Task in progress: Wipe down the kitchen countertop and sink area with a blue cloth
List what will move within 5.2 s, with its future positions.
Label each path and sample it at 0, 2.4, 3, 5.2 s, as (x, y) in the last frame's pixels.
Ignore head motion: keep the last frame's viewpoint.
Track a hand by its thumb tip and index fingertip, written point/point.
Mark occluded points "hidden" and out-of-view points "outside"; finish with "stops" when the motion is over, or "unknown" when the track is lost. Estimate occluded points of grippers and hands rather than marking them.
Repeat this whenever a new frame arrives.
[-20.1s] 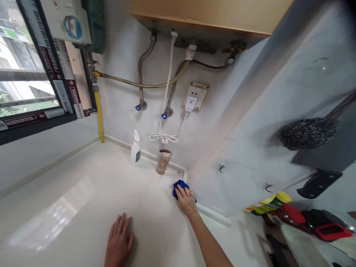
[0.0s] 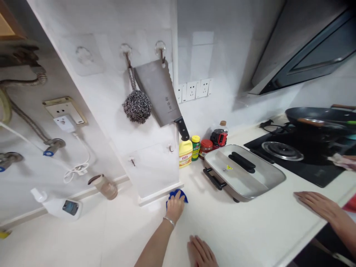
blue cloth: (177, 197) (133, 204) (183, 264) (99, 201)
left hand: (182, 200)/(185, 196) (138, 206)/(141, 201) outside/(198, 266) (104, 198)/(108, 195)

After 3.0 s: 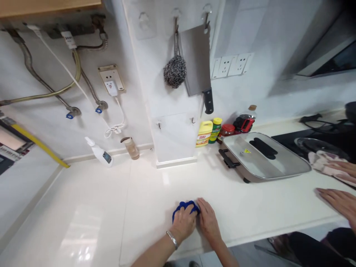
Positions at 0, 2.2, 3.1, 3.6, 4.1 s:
blue cloth: (186, 209) (124, 158) (134, 185) (157, 218) (125, 222)
left hand: (194, 219)/(198, 214) (129, 157)/(131, 156) (139, 188)/(143, 184) (161, 229)/(167, 224) (126, 229)/(124, 210)

